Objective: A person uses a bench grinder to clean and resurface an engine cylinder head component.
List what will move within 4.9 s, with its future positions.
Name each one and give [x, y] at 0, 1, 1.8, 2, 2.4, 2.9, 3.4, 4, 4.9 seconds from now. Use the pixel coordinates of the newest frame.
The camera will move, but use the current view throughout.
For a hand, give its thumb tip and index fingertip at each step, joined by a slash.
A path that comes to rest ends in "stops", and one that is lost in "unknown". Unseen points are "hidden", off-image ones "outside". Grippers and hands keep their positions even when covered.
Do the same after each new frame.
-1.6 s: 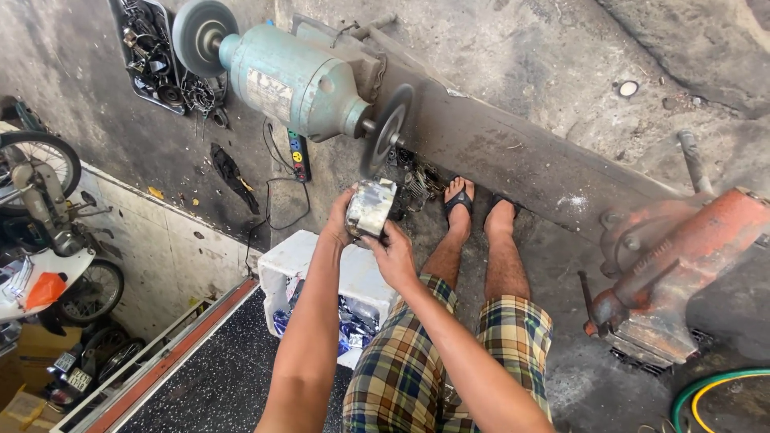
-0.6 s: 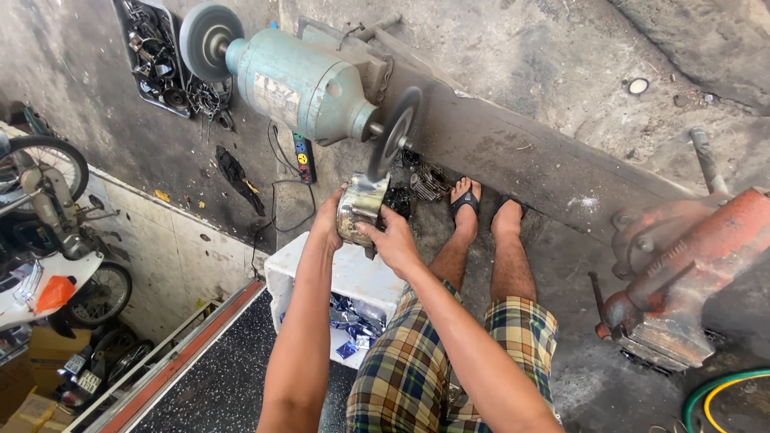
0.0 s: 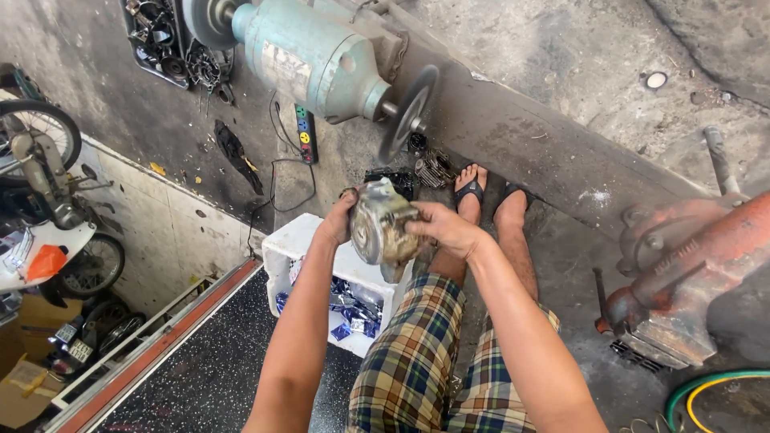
silver engine side cover: [384, 226] [371, 204] [364, 187] [372, 193] [382, 199] [363, 186] [361, 184] [366, 185] [367, 187]
left hand: [354, 193]/[373, 186] [335, 180]/[346, 187] [327, 159]/[340, 164] [339, 163]/[348, 172] [352, 158]/[341, 178] [321, 163]/[333, 169] [314, 165]/[332, 170] [316, 187]/[335, 175] [317, 186]/[333, 176]
right hand: [405, 226]/[398, 213] [375, 228]/[404, 198] [371, 217]/[397, 199] [373, 223]/[402, 208] [386, 227]/[425, 210] [373, 214]/[398, 194] [389, 199]/[404, 187] [405, 195]/[418, 187] [413, 192]/[423, 186]

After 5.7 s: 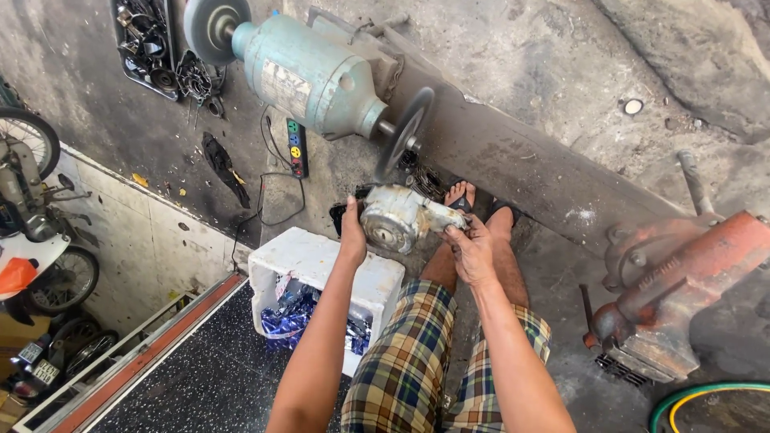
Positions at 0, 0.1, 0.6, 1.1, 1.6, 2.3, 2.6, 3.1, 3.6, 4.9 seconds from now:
silver engine side cover: [401, 219] [403, 214] [366, 208] [347, 213] [386, 243] [371, 195] [370, 196] [388, 222] [391, 256] [388, 235]
left hand: [352, 193]/[362, 196] [357, 190]/[369, 188] [324, 199]/[334, 192] [302, 210]/[317, 207] [333, 239]/[338, 221] [331, 179]/[350, 184] [334, 177]/[346, 181] [360, 219]/[355, 206] [382, 274]/[385, 229] [366, 186]/[374, 197]
right hand: [447, 228]/[456, 220] [449, 226]/[458, 222] [412, 207]/[424, 196] [377, 189]/[413, 182] [407, 213]/[417, 206] [414, 175]/[422, 173] [418, 187]/[431, 187] [428, 209]/[449, 200] [398, 222]/[405, 209] [407, 245]/[438, 212]

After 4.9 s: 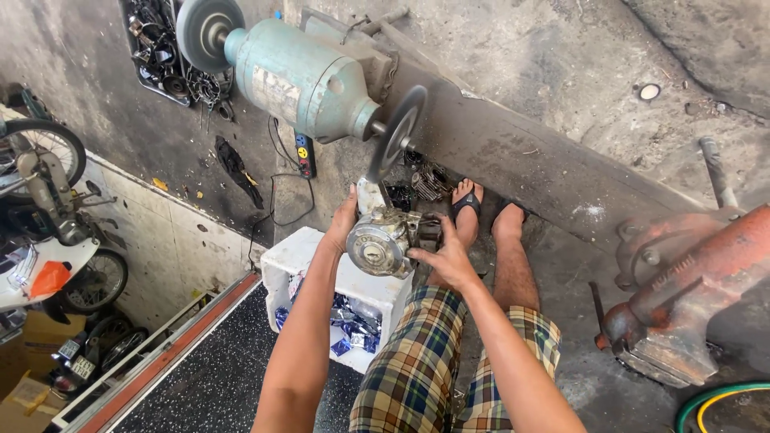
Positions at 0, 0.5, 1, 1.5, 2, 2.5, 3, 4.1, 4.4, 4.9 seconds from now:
silver engine side cover: [384, 237] [377, 212] [393, 220] [391, 220] [384, 195] [369, 202] [385, 198] [367, 204] [365, 206] [365, 213]
left hand: [358, 187]/[370, 198] [351, 157]/[369, 174] [373, 168]/[382, 174] [355, 174]/[373, 177] [356, 139]/[373, 156] [329, 159]/[348, 162] [358, 144]/[373, 162] [328, 182]/[347, 184] [319, 206]/[338, 206] [314, 215]/[333, 216]
right hand: [402, 248]/[436, 212] [400, 221]/[424, 196] [413, 219]/[450, 204] [412, 222]/[442, 192] [407, 192]/[420, 178] [388, 200]/[401, 185] [410, 192]/[419, 182] [393, 194]/[404, 187] [387, 187]/[399, 184] [390, 213]/[398, 201]

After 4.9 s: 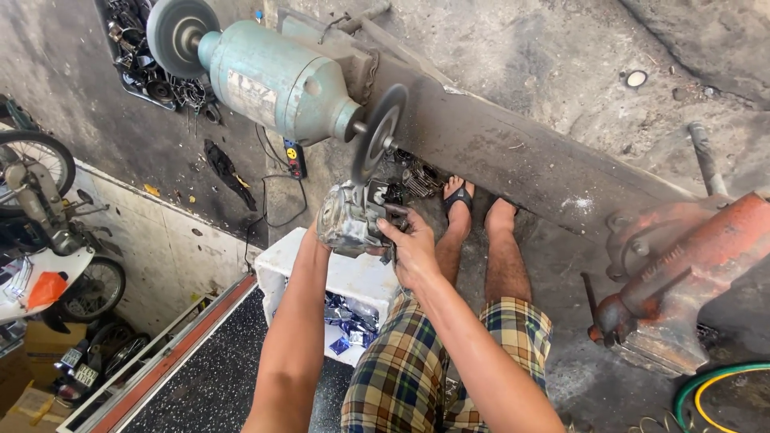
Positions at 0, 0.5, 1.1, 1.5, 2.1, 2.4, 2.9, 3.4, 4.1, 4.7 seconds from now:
silver engine side cover: [356, 219] [362, 215] [359, 218] [372, 217] [349, 204] [361, 201] [340, 196] [365, 204] [373, 216] [360, 212]
left hand: [305, 222]/[326, 222] [316, 195]/[337, 196] [322, 194]/[337, 196] [341, 184]/[355, 190] [321, 186]/[336, 192] [324, 177]/[335, 189] [303, 172]/[313, 183] [330, 174]/[334, 185] [337, 219]/[347, 218] [326, 224]/[338, 232]
right hand: [379, 220]/[387, 207] [398, 214]/[403, 210] [395, 209]/[397, 203] [411, 222]/[416, 212] [380, 194]/[389, 205] [402, 199]/[399, 208] [381, 194]/[381, 203] [403, 209]/[398, 217] [402, 204]/[413, 195] [392, 192]/[388, 197]

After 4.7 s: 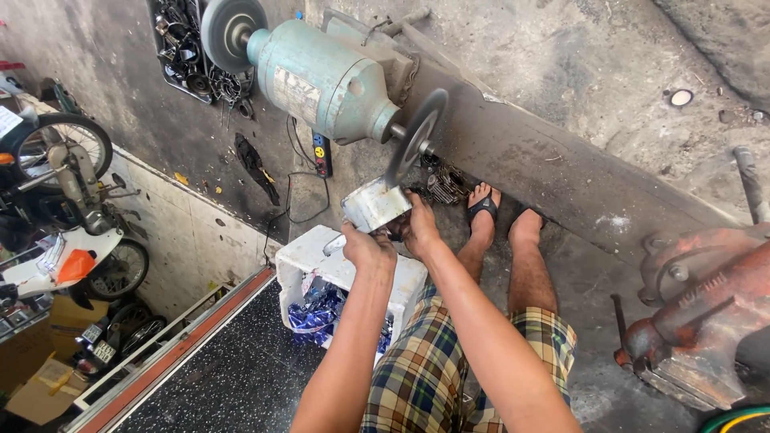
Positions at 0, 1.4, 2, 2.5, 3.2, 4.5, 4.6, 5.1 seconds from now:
silver engine side cover: [377, 206] [407, 210] [387, 197] [388, 197] [390, 271] [410, 268] [416, 273] [388, 288]
left hand: [343, 215]/[352, 224] [363, 214]/[380, 241] [384, 206]/[356, 187] [387, 212]/[362, 185] [358, 285]/[350, 255] [404, 314]/[377, 236] [410, 314]/[386, 249] [403, 321]/[369, 276]
right hand: [409, 188]/[405, 193] [427, 224]/[437, 188] [407, 207]/[423, 197] [413, 209]/[417, 197] [409, 252]/[421, 235] [465, 256]/[436, 244] [465, 258]/[438, 247] [447, 272]/[427, 270]

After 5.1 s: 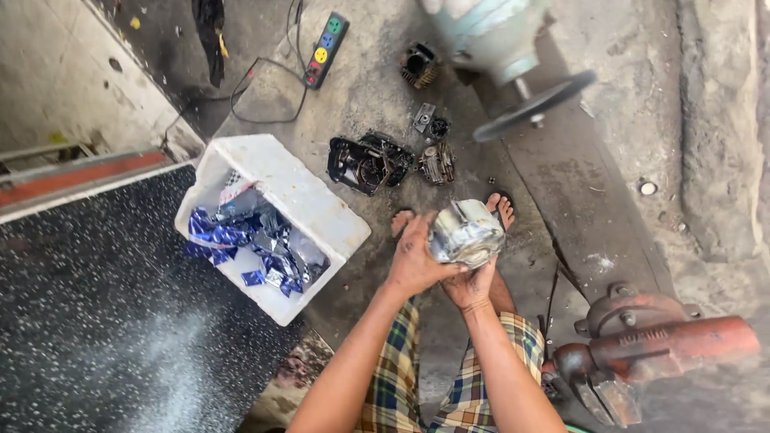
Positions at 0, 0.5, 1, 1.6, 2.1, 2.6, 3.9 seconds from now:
silver engine side cover: [464, 233] [392, 235] [401, 159] [379, 118] stops
finned engine cylinder block: [417, 65] [417, 65] [417, 65] [417, 65] [416, 80] [432, 101] [403, 239]
left hand: [463, 272]/[435, 213] [390, 263]/[393, 251] [375, 220]/[367, 222] [364, 206]/[361, 199] [380, 202]/[376, 195] [380, 195]/[380, 186] [387, 210]/[387, 229]
right hand: [499, 242]/[468, 233] [434, 233]/[434, 234] [415, 164]/[435, 159] [414, 130]/[427, 125] [431, 101]/[429, 88] [432, 119]/[444, 115] [405, 264]/[433, 242]

